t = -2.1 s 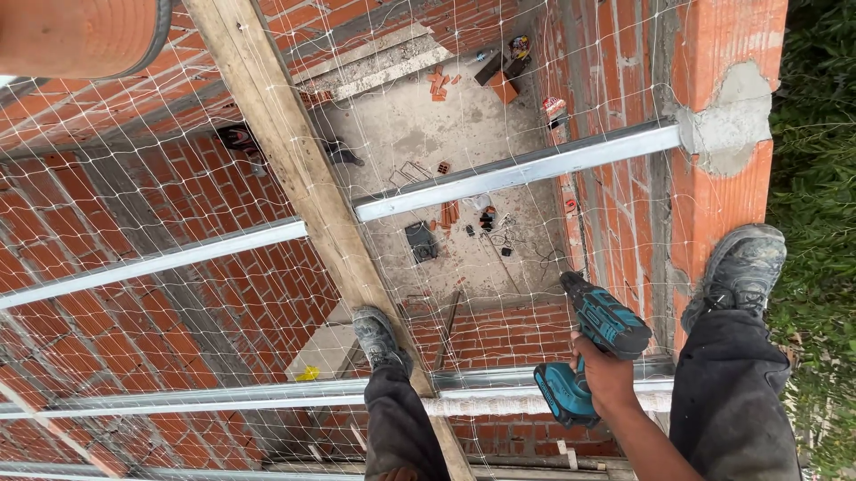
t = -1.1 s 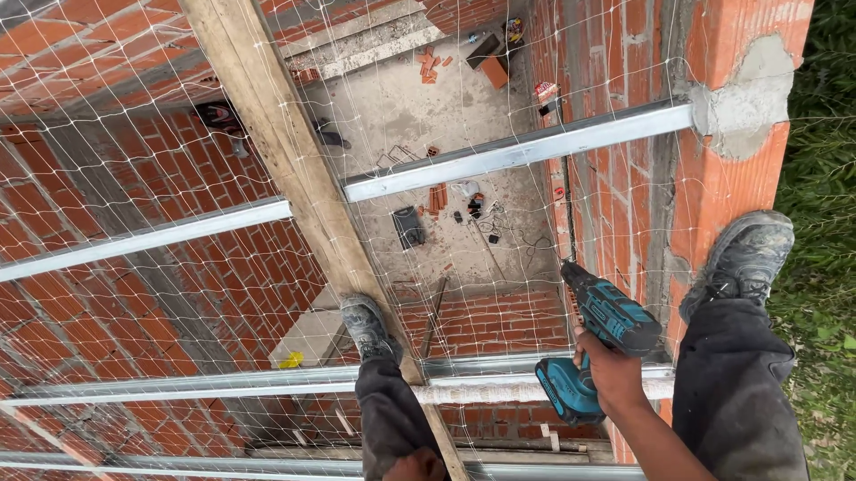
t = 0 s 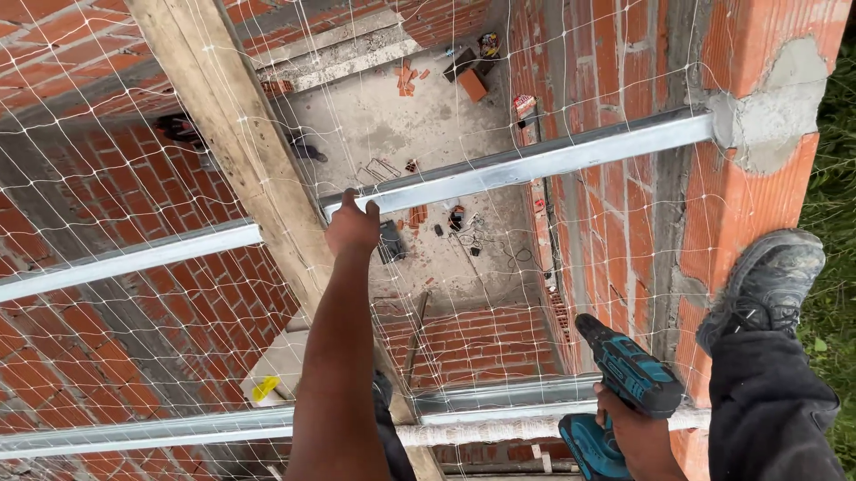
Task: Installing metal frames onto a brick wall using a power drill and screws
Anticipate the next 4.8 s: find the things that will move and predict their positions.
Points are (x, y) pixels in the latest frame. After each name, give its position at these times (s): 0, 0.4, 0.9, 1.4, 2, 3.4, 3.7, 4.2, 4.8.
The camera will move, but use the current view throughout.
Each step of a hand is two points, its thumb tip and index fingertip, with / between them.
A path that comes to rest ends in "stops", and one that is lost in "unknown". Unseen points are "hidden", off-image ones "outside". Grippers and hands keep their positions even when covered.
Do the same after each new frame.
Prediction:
teal and black cordless drill: (626, 383) (628, 380) (622, 380) (621, 377) (617, 380) (618, 380) (681, 368) (831, 358) outside
white string netting: (337, 234) (339, 234) (349, 233) (352, 238) (369, 234) (385, 232) (407, 235) (394, 229) (373, 233)
left hand: (367, 203)/(353, 195) (361, 200)/(355, 202) (360, 204)/(375, 217) (354, 220)/(350, 218) (365, 200)/(360, 208) (498, 219)/(493, 208) (621, 178)/(608, 155) (714, 143)/(699, 123) (706, 157)/(709, 150)
right hand: (599, 385)/(602, 361) (602, 387)/(610, 357) (594, 386)/(606, 350) (595, 384)/(608, 347) (593, 385)/(593, 391) (594, 387)/(604, 354) (649, 374)/(644, 377) (775, 349)/(772, 354) (810, 336)/(798, 335)

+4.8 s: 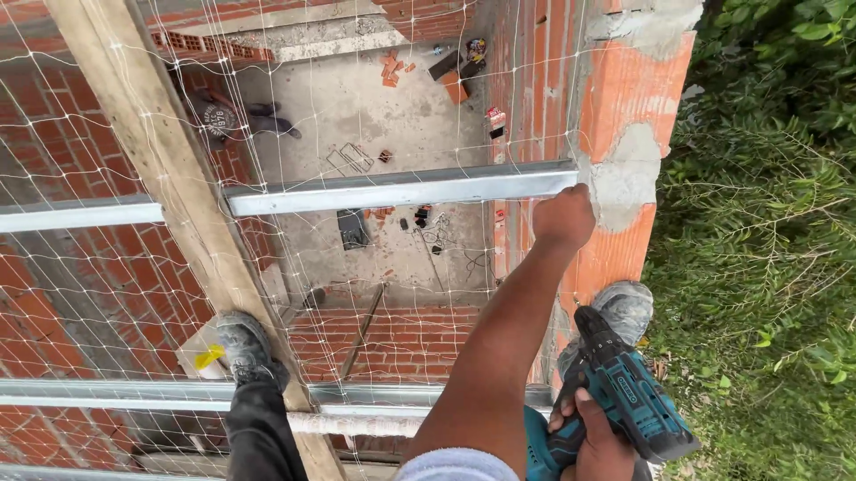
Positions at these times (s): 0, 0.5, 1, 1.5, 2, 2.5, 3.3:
teal and black cordless drill: (619, 397) (518, 390) (317, 418) (219, 395) (207, 401) (199, 395) (228, 399)
white string netting: (288, 227) (292, 257) (292, 257) (292, 257) (292, 267) (298, 267) (298, 247)
left hand: (574, 213)/(579, 207) (442, 320)/(456, 312) (267, 446)/(308, 422) (221, 395)/(249, 365) (204, 400)/(237, 374) (195, 392)/(226, 368) (230, 397)/(256, 373)
right hand: (583, 386)/(580, 383) (487, 396)/(492, 392) (345, 453)/(356, 424) (235, 313)/(243, 325) (302, 198)/(303, 196) (307, 208)/(302, 208) (340, 222)/(339, 195)

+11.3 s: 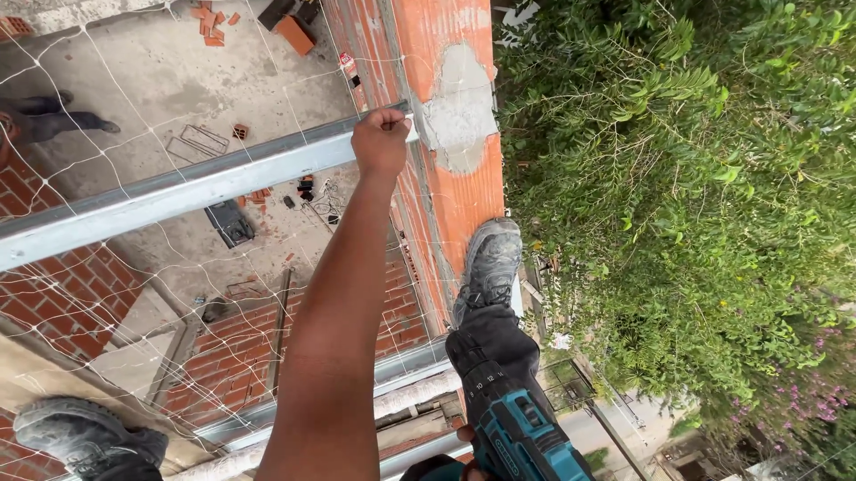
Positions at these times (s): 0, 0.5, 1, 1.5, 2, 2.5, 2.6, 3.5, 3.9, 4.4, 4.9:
teal and black cordless drill: hidden hidden (571, 329) (497, 202) (490, 197) (480, 202) (483, 204) (484, 201) (494, 193) (484, 169) (489, 165)
white string netting: (214, 247) (201, 244) (216, 239) (239, 222) (234, 223) (95, 218) (84, 219) (181, 216) (197, 223) (204, 235) (210, 246)
left hand: (407, 121)/(403, 118) (419, 122)/(420, 120) (423, 121)/(423, 120) (422, 110)/(419, 113) (416, 110)/(416, 109) (403, 112)/(405, 105) (402, 112)/(405, 108) (420, 115)/(414, 118) (422, 121)/(417, 116) (423, 124)/(429, 110) (429, 122)/(426, 112)

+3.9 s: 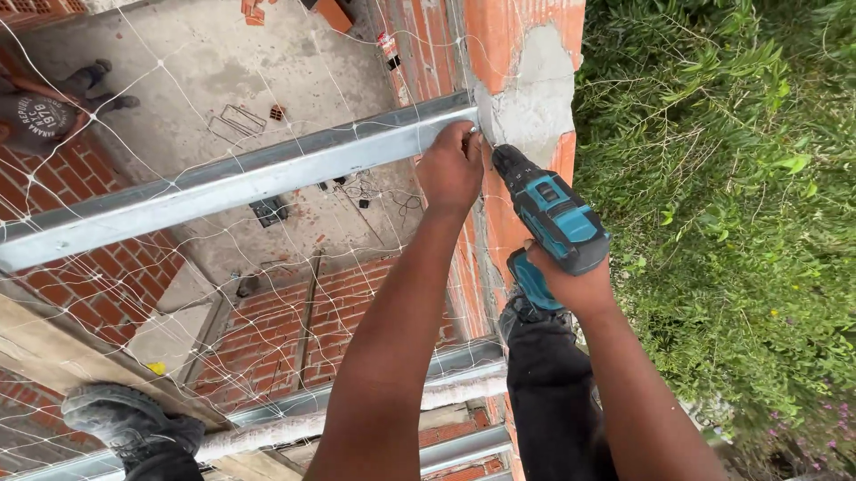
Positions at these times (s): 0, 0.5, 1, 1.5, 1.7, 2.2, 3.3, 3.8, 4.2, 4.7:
teal and black cordless drill: (551, 220) (544, 197) (550, 193) (548, 195) (552, 194) (555, 193) (551, 180) (557, 175) stops
white string netting: (234, 240) (246, 253) (255, 261) (258, 259) (258, 259) (258, 261) (268, 266) (270, 269) stops
left hand: (474, 134)/(467, 129) (474, 139)/(482, 124) (481, 137)/(479, 126) (481, 143)/(482, 130) (481, 140)/(482, 127) (482, 140)/(484, 129) (481, 141)/(483, 133) (486, 141)/(477, 111) (495, 149)/(489, 117) (498, 143)/(480, 137)
right hand: (528, 245)/(542, 213) (527, 231)/(517, 214) (537, 228)/(522, 204) (531, 234)/(523, 217) (534, 231)/(528, 220) (535, 231)/(526, 211) (537, 216)/(535, 222) (540, 213)/(529, 200) stops

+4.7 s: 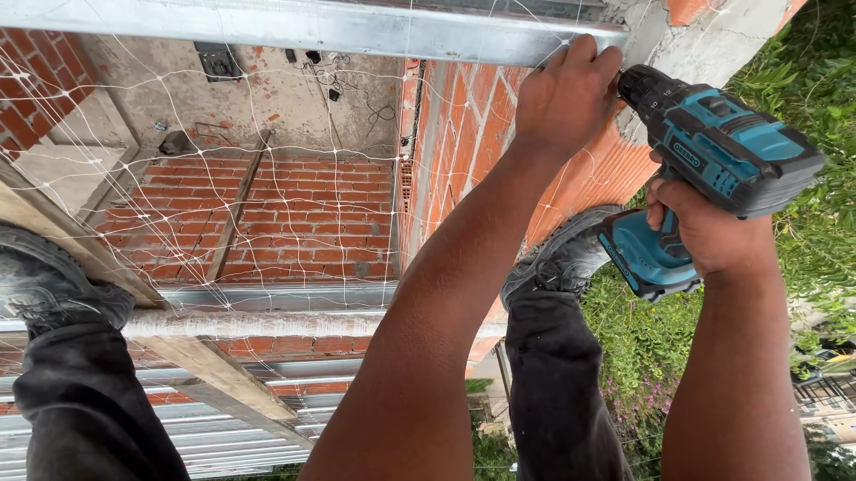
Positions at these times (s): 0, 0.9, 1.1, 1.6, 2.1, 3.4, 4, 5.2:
teal and black cordless drill: (712, 154) (701, 154) (700, 157) (705, 158) (692, 163) (712, 146) stops
left hand: (617, 86)/(603, 71) (587, 77)/(600, 74) (589, 73)/(602, 74) (785, 223)/(728, 96) (767, 223)/(726, 120) (811, 189)/(751, 84) (800, 190)/(744, 90) (799, 183)/(744, 89)
right hand: (659, 184)/(652, 166) (653, 190)/(651, 172) (656, 191)/(651, 169) (652, 182)/(649, 203) (630, 184)/(629, 205) (681, 191)/(678, 208) (696, 193)/(693, 211) (723, 195)/(717, 213)

